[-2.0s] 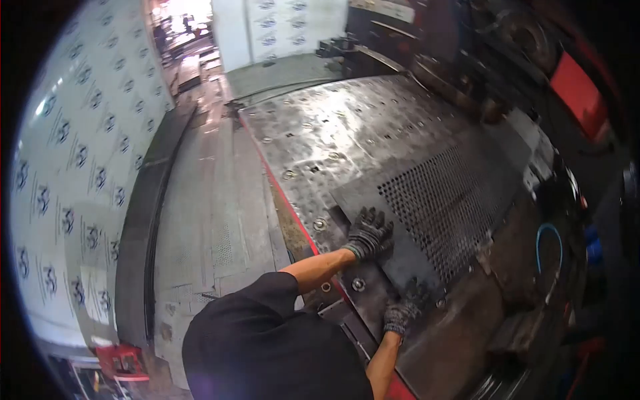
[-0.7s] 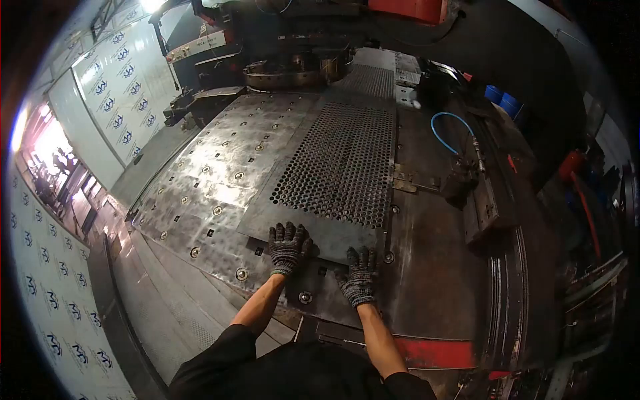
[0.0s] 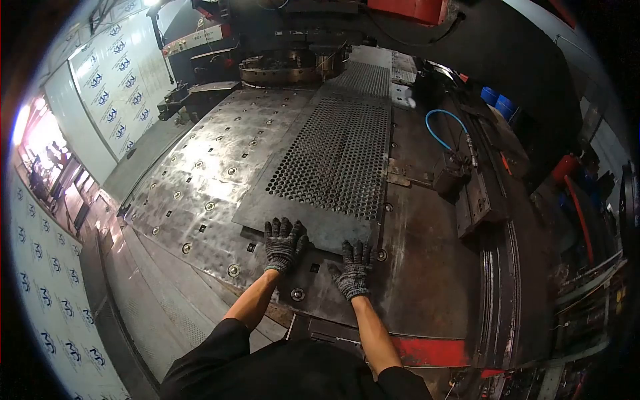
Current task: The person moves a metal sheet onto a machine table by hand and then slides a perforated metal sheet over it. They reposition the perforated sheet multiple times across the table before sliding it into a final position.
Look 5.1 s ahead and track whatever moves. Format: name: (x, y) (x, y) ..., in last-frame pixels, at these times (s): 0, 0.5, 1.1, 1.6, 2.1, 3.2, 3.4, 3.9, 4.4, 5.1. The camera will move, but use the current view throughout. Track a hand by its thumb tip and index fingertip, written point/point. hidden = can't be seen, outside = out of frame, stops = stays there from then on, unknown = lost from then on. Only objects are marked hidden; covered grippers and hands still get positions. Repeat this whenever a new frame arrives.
perforated metal sheet: (336, 146) (338, 146) (340, 144) (342, 140) (340, 142) (338, 136) (334, 138) (336, 130) stops
left hand: (304, 238)/(298, 222) (308, 238)/(301, 219) (314, 241)/(302, 217) (315, 238)/(305, 214) (316, 234)/(305, 209) (314, 229)/(303, 205) (312, 227)/(300, 206) (225, 245)/(203, 238) (208, 240)/(192, 237) (209, 237)/(190, 235)
right hand: (330, 265)/(347, 241) (330, 261)/(347, 237) (332, 257)/(350, 233) (333, 253)/(352, 229) (333, 249)/(351, 225) (334, 243)/(353, 221) (334, 242)/(354, 222) (338, 248)/(352, 227) (349, 314)/(359, 289) (353, 316)/(377, 296)

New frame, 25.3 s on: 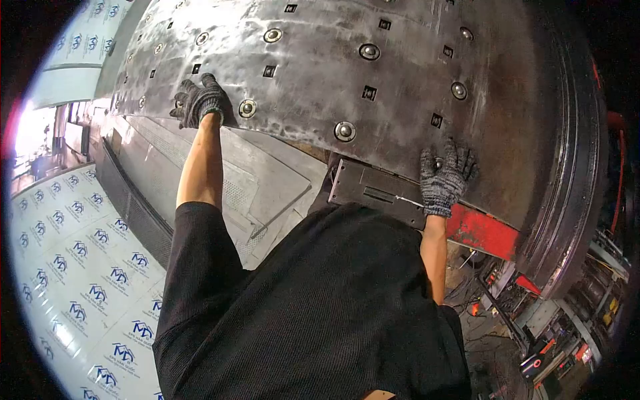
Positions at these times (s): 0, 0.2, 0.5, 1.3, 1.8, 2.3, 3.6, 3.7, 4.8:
right hand: (426, 153)/(450, 139) (426, 154)/(450, 140) (426, 152)/(450, 139) (438, 159)/(456, 148) (444, 162)/(457, 150) unknown

